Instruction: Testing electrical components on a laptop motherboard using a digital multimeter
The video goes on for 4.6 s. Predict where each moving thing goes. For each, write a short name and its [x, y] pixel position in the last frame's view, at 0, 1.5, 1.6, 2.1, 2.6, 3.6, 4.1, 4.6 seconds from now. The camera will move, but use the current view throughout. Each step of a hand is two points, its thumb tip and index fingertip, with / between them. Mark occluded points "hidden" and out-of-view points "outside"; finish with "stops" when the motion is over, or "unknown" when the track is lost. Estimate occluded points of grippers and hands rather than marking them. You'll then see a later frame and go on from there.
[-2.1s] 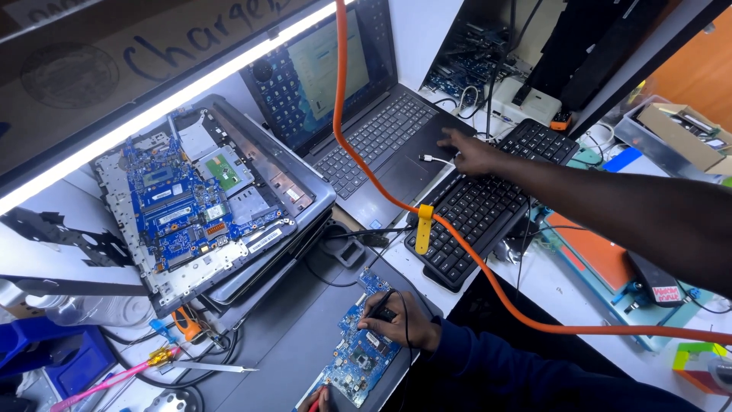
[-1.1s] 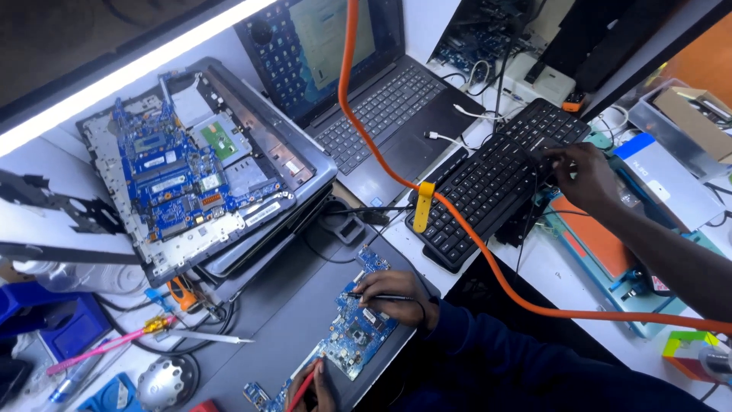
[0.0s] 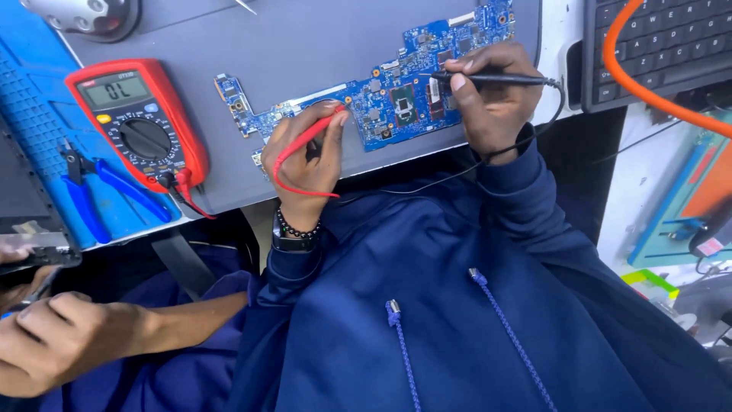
black multimeter probe: [492, 78] [471, 84] stops
right hand: [459, 72]/[470, 66] [434, 81]/[446, 77] stops

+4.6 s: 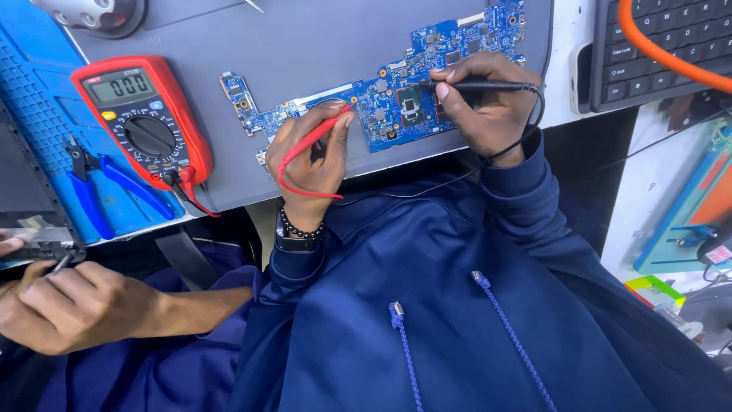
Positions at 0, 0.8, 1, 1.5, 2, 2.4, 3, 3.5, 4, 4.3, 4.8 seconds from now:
black multimeter probe: [478, 86] [503, 71] stops
right hand: [441, 81]/[451, 79] [465, 60]/[480, 60] stops

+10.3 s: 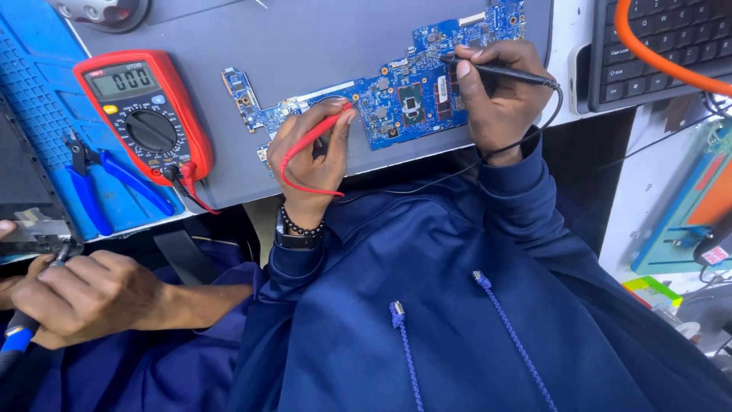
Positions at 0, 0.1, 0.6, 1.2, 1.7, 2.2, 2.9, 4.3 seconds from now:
right hand: [462, 59]/[478, 58] [462, 59]/[478, 58] [459, 58]/[475, 57] [463, 59]/[478, 57] [462, 58]/[476, 58] [460, 58]/[476, 58] [461, 59]/[476, 60] [483, 53]/[496, 52]

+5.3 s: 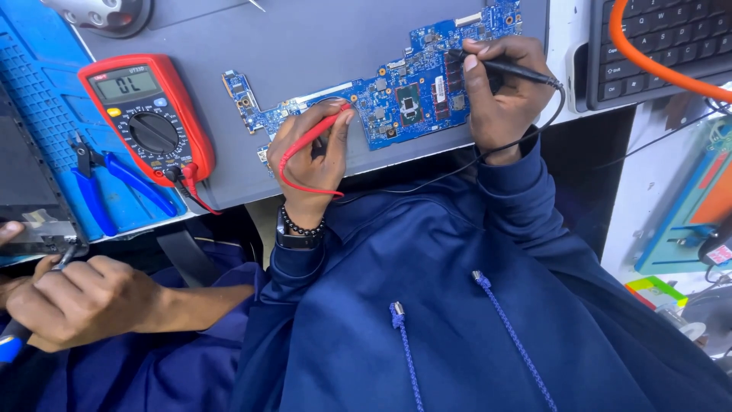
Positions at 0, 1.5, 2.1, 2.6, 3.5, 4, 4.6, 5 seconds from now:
black multimeter probe: [507, 68] [504, 68] [504, 68] [503, 70] [495, 76] stops
right hand: [473, 55]/[484, 54] [471, 56]/[483, 54] [470, 56]/[481, 55] [467, 57]/[480, 56] [460, 66]/[473, 64] [454, 65]/[468, 64] stops

